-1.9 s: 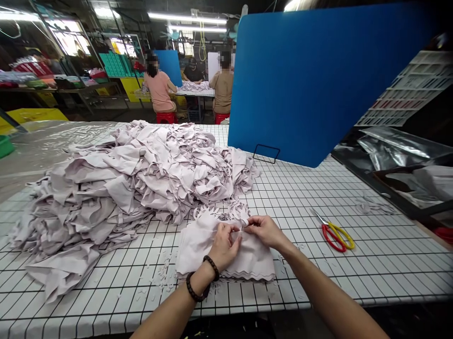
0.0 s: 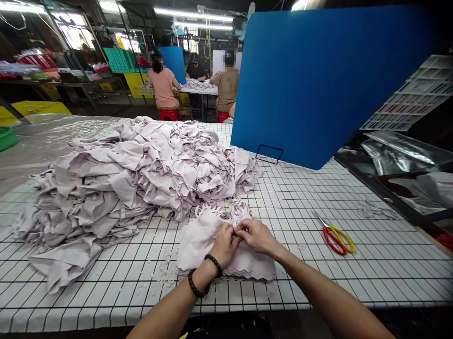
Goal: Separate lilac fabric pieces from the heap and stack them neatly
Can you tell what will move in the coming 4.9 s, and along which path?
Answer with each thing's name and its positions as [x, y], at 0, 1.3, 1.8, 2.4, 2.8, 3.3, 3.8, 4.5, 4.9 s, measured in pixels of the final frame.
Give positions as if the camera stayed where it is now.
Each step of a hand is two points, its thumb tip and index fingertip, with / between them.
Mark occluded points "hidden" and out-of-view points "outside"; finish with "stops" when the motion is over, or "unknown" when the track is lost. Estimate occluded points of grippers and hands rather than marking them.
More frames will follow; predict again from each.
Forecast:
left hand: [240, 235]/[237, 238] [242, 237]/[240, 234] [239, 236]/[240, 236] [239, 236]/[240, 236] [240, 237]/[239, 231] [217, 231]/[220, 226] [216, 230]/[220, 226] [201, 218]/[216, 216] [206, 218]/[212, 219]
right hand: [240, 230]/[241, 234] [246, 230]/[246, 231] [246, 234]/[246, 234] [245, 233]/[245, 236] [248, 230]/[247, 231] [214, 210]/[205, 209] [215, 206]/[219, 205] [213, 208]/[209, 208] [215, 236]/[205, 223]

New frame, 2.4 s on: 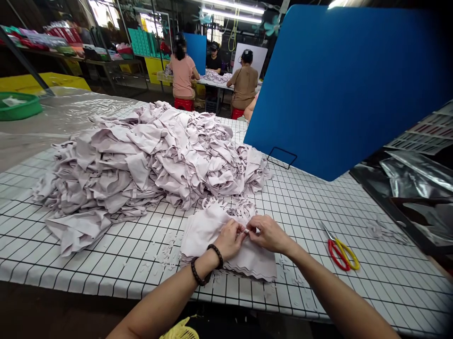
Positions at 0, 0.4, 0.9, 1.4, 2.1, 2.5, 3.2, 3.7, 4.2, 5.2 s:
left hand: [244, 233]/[245, 234] [246, 234]/[245, 228] [224, 224]/[228, 221] [223, 224]/[227, 221] [211, 209]/[224, 210] [215, 210]/[221, 212] [215, 211]/[216, 206] [218, 227]/[218, 222] [219, 226]/[217, 225] [219, 225]/[216, 218]
right hand: [251, 231]/[251, 234] [254, 229]/[253, 230] [222, 204]/[213, 202] [225, 200]/[229, 200] [223, 202]/[219, 201] [223, 229]/[214, 215] [223, 212]/[226, 217] [223, 223]/[226, 220] [225, 220]/[223, 221] [228, 215]/[227, 210]

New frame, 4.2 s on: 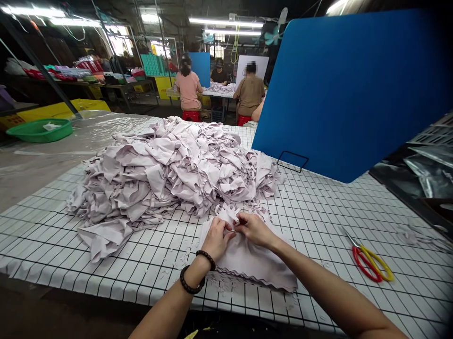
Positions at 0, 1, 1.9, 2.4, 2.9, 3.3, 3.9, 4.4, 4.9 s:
lilac fabric piece with straps: hidden hidden hidden [208, 170] [247, 174] [257, 192] [242, 196] [257, 195] [255, 190]
left hand: [233, 232]/[232, 231] [234, 231]/[230, 224] [241, 244]/[230, 221] [242, 247]/[233, 221] [230, 213]/[221, 194] [239, 205]/[239, 194] [228, 200]/[231, 195] [245, 191]/[245, 189] [242, 180]/[250, 180]
right hand: [239, 226]/[238, 227] [242, 221]/[241, 216] [227, 201]/[228, 201] [206, 165]/[206, 168] [277, 156]/[276, 159] [287, 181]/[287, 181] [251, 194]/[252, 196] [267, 179]/[266, 183] [257, 206]/[255, 207]

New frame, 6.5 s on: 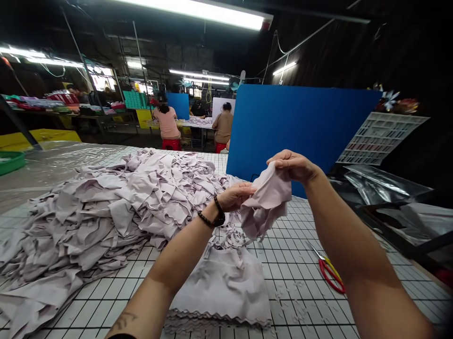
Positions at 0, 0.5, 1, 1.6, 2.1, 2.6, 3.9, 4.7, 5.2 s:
lilac fabric piece with straps: [266, 200] [273, 198] [250, 193] [238, 193] [240, 199] [243, 205] [243, 213] [227, 201] [220, 274]
left hand: [257, 192]/[262, 193] [246, 205]/[246, 209] [228, 192]/[224, 190] [207, 177]/[203, 178] [207, 185]/[204, 185] [210, 192]/[205, 188] [236, 224]/[237, 218] [195, 196]/[194, 195] [169, 281]/[182, 280]
right hand: [276, 165]/[277, 171] [297, 152]/[288, 161] [280, 170]/[278, 174] [272, 182]/[278, 184] [274, 191]/[284, 188] [275, 194]/[284, 190] [235, 185]/[238, 184] [261, 199]/[262, 198] [268, 295]/[263, 291]

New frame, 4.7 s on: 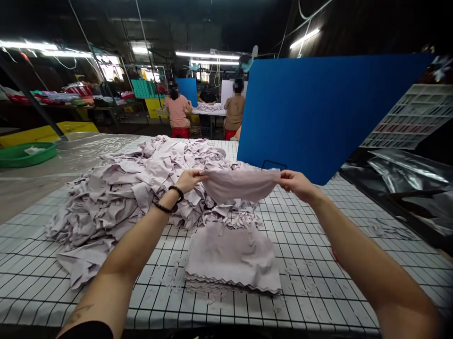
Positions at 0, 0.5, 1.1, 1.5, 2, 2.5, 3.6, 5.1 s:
lilac fabric piece with straps: [240, 185] [234, 249] [236, 255] [235, 255] stops
left hand: [209, 179]/[207, 179] [188, 252]/[199, 252] [224, 258]/[229, 249] [248, 252]/[253, 246] [251, 251]/[254, 244] [251, 251]/[253, 244] [250, 251]/[253, 244] [245, 231]/[248, 239]
right hand: [275, 182]/[276, 182] [279, 269]/[275, 266] [283, 288]/[271, 278] [261, 224]/[264, 231] [256, 216]/[257, 220] [261, 216]/[261, 215] [263, 208]/[263, 211] [249, 233]/[250, 235]

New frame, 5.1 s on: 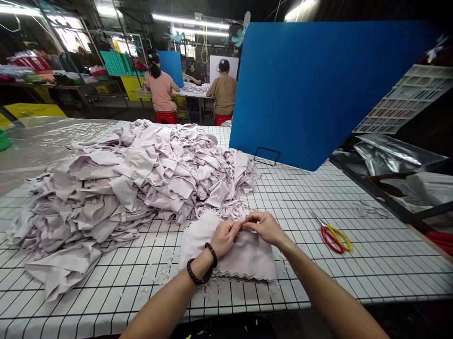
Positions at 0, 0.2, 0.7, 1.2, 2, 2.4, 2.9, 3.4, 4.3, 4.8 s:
left hand: [241, 223]/[243, 230] [245, 236]/[242, 229] [244, 237]/[242, 236] [245, 236]/[241, 238] [226, 229]/[229, 226] [222, 225]/[225, 221] [218, 221]/[226, 219] [202, 209]/[215, 216] [209, 215]/[220, 214] [214, 236]/[210, 231]
right hand: [244, 225]/[245, 226] [249, 227]/[249, 230] [249, 232]/[245, 233] [244, 232]/[241, 234] [236, 209]/[234, 210] [223, 196]/[222, 198] [228, 186]/[220, 176] [220, 212]/[205, 208] [212, 222]/[215, 227] [220, 229]/[219, 233]

